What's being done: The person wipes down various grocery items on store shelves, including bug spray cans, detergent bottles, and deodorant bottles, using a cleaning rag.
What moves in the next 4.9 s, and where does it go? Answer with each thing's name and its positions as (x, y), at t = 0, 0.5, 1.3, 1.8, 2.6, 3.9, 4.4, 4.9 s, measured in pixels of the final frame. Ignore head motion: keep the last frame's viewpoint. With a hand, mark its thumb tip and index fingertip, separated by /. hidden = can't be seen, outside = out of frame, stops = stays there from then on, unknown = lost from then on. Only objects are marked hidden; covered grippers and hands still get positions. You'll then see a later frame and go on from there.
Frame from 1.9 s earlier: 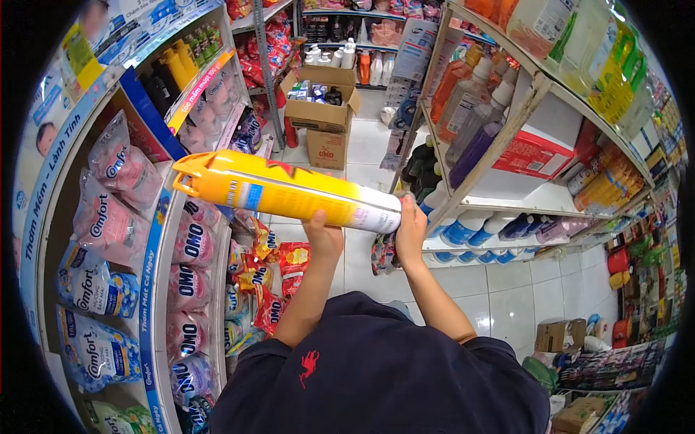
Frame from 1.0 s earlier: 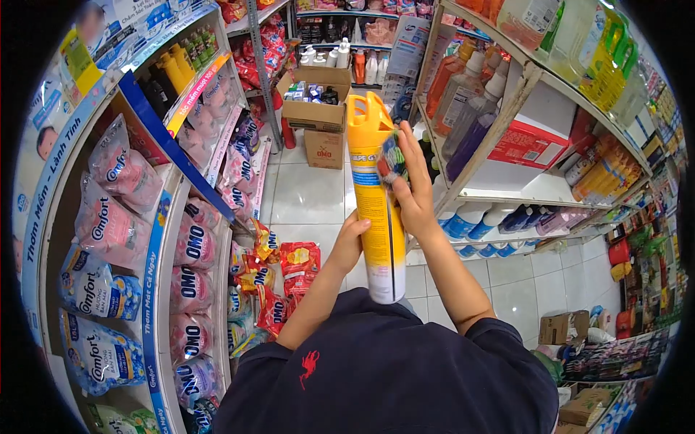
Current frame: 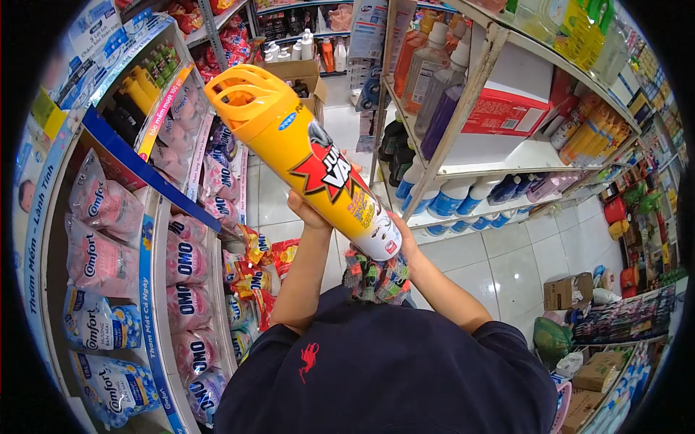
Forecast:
yellow bug spray can: (313, 168) (306, 168) (386, 210) (394, 212) (394, 212) (304, 186) (313, 193) (328, 197)
multicolored patterned cleaning rag: (376, 277) (386, 227) (431, 187) (460, 183) (449, 202) (404, 185) (492, 154) (556, 173)
left hand: (277, 190)/(331, 147) (320, 186)/(308, 169) (373, 249)/(384, 215) (393, 254)/(381, 207) (394, 255)/(378, 207) (269, 212)/(330, 191) (280, 224)/(321, 199) (325, 228)/(314, 193)
right hand: (392, 211)/(366, 211) (373, 235)/(373, 205) (463, 119)/(413, 104) (460, 129)/(454, 125) (480, 123)/(445, 114) (406, 157)/(409, 145) (506, 125)/(514, 121) (595, 153)/(603, 157)

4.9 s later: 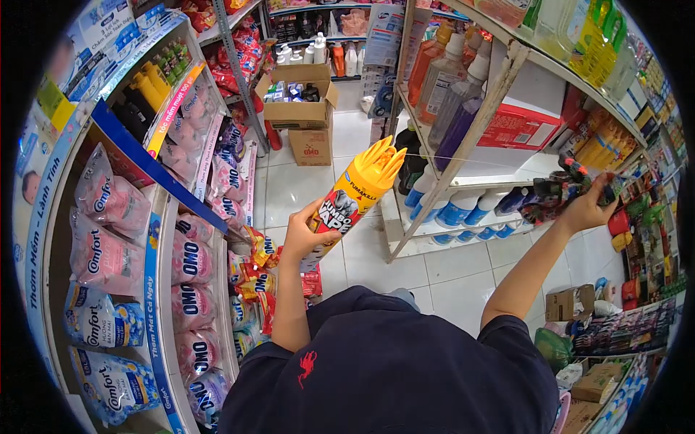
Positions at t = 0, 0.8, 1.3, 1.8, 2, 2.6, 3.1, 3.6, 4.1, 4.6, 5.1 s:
yellow bug spray can: (344, 206) (346, 191) (375, 200) (343, 175) (356, 169) (326, 185) (493, 203) (602, 197) (592, 161) (586, 135) (580, 133)
multicolored patterned cleaning rag: (567, 190) (565, 223) (401, 241) (401, 280) (402, 276) (395, 242) (455, 262) (574, 286) (593, 256) (598, 205) (603, 196)
left hand: (341, 236)/(331, 201) (350, 213)/(331, 191) (354, 236)/(367, 200) (331, 196)/(345, 181) (349, 187)/(323, 155) (338, 210)/(292, 163) (510, 230)/(472, 164) (600, 219)/(597, 178) (593, 177)/(587, 150) (589, 144)/(578, 123) (581, 137)/(571, 120)
right hand: (605, 172)/(612, 175) (616, 234)/(614, 196) (404, 166)/(401, 158) (359, 257)/(363, 207) (364, 250)/(378, 201) (410, 206)/(391, 198) (480, 213)/(456, 211) (585, 271)/(577, 272) (602, 249)/(596, 251) (603, 199)/(597, 196) (604, 187)/(600, 184)

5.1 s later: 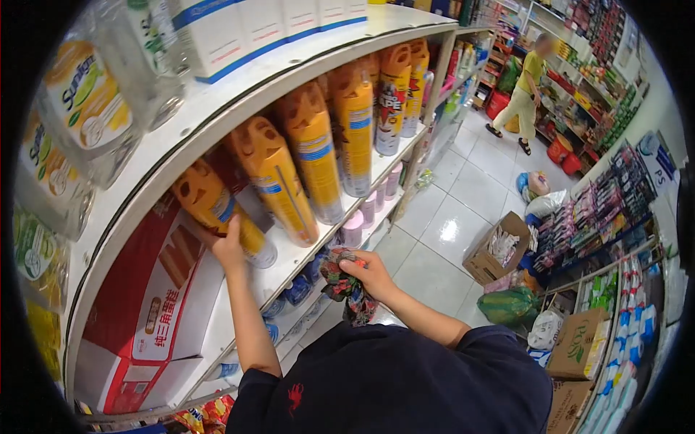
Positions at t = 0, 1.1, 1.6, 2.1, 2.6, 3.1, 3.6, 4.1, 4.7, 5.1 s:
multicolored patterned cleaning rag: (347, 284) (301, 332) (398, 292) (433, 300) (396, 318) (379, 325) (377, 324) (363, 314) (363, 313) (351, 311)
yellow bug spray can in plastic wrap: (354, 128) (367, 133) (427, 220) (453, 250) (422, 279) (405, 287) (409, 292) (425, 316) (424, 270) (427, 265)
left hand: (235, 217)/(200, 209) (282, 328)/(275, 319) (392, 290)/(383, 284) (414, 265)/(418, 248) (383, 278)/(387, 266) (366, 285)/(375, 271) (364, 281)/(371, 273) (355, 275)/(373, 271) (350, 272)/(373, 270) (338, 260)/(356, 264)
right hand: (341, 262)/(332, 258) (355, 132)/(369, 112) (422, 243)/(424, 211) (455, 275)/(464, 234) (409, 303)/(428, 256) (383, 314)/(409, 266) (387, 322)/(419, 270) (435, 307)/(417, 273) (399, 300)/(435, 260) (412, 299)/(425, 255)

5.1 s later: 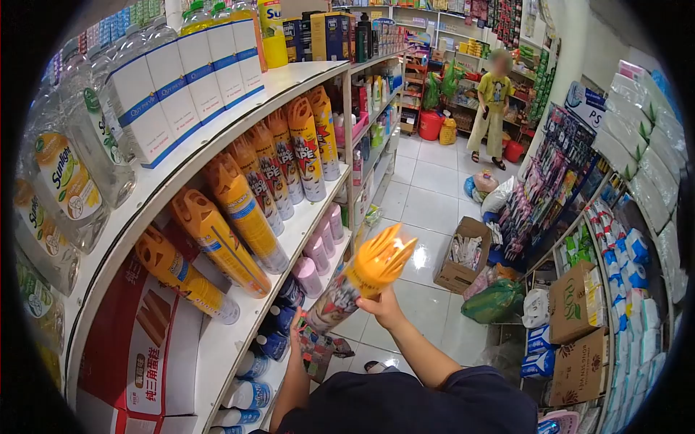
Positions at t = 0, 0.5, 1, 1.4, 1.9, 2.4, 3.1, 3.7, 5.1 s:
multicolored patterned cleaning rag: (320, 347) (328, 347) (334, 349) (327, 352) (315, 347) (304, 351) (302, 340) (313, 330) (338, 330)
yellow bug spray can in plastic wrap: (359, 281) (360, 288) (366, 287) (350, 286) (343, 276) (360, 284) (347, 277) (340, 280) (325, 291)
left hand: (294, 304)/(313, 304) (306, 299)/(323, 301) (312, 307)/(329, 309) (298, 318)/(308, 320) (280, 314)/(290, 311) (286, 315)/(288, 320) (266, 324)/(284, 307) (315, 325)/(295, 310) (340, 315)/(305, 300)
right hand: (350, 311)/(353, 271) (355, 319)/(360, 271) (370, 304)/(381, 262) (364, 290)/(372, 257) (374, 264)/(371, 238) (434, 263)/(377, 233) (422, 264)/(373, 234) (392, 273)/(362, 240) (333, 284)/(325, 269)

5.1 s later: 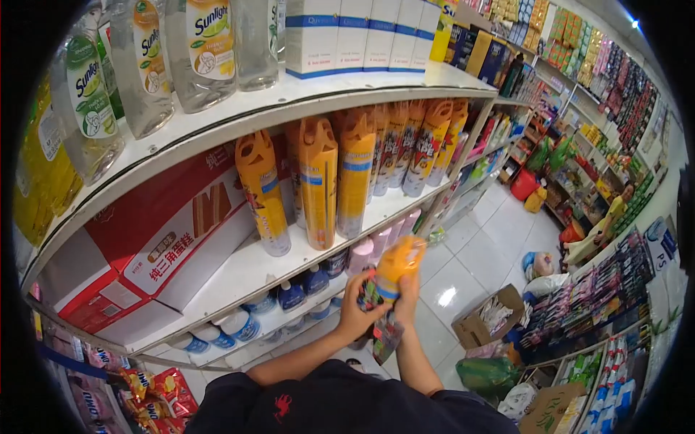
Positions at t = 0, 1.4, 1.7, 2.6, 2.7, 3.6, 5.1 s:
multicolored patterned cleaning rag: (379, 317) (388, 318) (378, 279) (396, 309) (419, 312) (421, 326) (365, 308)
yellow bug spray can in plastic wrap: (392, 277) (383, 257) (386, 267) (391, 254) (397, 244) (394, 254) (316, 312)
left hand: (388, 305)/(368, 274) (399, 292)/(388, 265) (371, 255)/(338, 237) (399, 287)/(380, 270) (415, 284)/(394, 266) (422, 305)/(383, 281) (353, 342)/(320, 307)
right hand: (406, 275)/(401, 258) (424, 297)/(404, 274) (422, 327)/(409, 299) (418, 319)/(410, 293) (423, 309)/(415, 285) (432, 318)/(411, 301) (377, 313)/(359, 313)

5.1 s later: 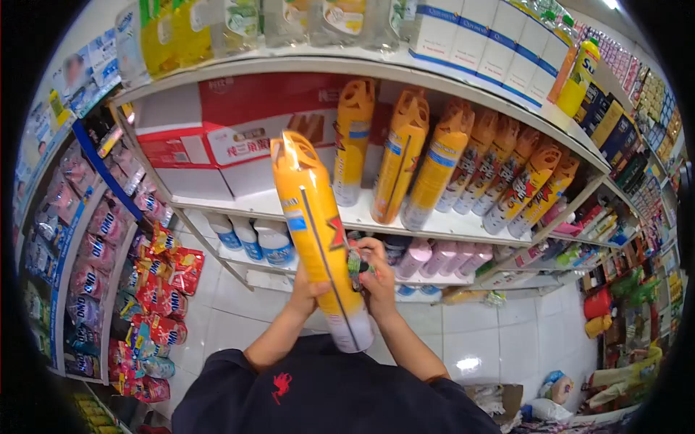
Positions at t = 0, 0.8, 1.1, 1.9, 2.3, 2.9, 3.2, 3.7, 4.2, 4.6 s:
multicolored patterned cleaning rag: (359, 266) (361, 267) (400, 266) (429, 255) (373, 306) (402, 321) (474, 330) (489, 346) (503, 290) (492, 276)
yellow bug spray can in plastic wrap: (320, 241) (348, 238) (372, 256) (380, 264) (320, 218) (415, 255) (428, 252) (488, 202) (496, 175) (494, 170)
left hand: (326, 282)/(330, 245) (335, 253)/(340, 236) (357, 282)/(364, 258) (362, 285)/(374, 264) (311, 263)/(326, 219) (420, 306)/(416, 273) (439, 293)/(434, 267) (493, 235)/(483, 204) (500, 207)/(484, 180) (500, 201)/(476, 176)
right hand: (363, 274)/(354, 270) (351, 271)/(370, 257) (387, 274)/(420, 263) (407, 270)/(440, 237) (371, 309)/(380, 281) (426, 304)/(414, 297) (490, 320)/(486, 317) (510, 341)/(510, 338) (518, 284)/(516, 283) (503, 267)/(500, 266)

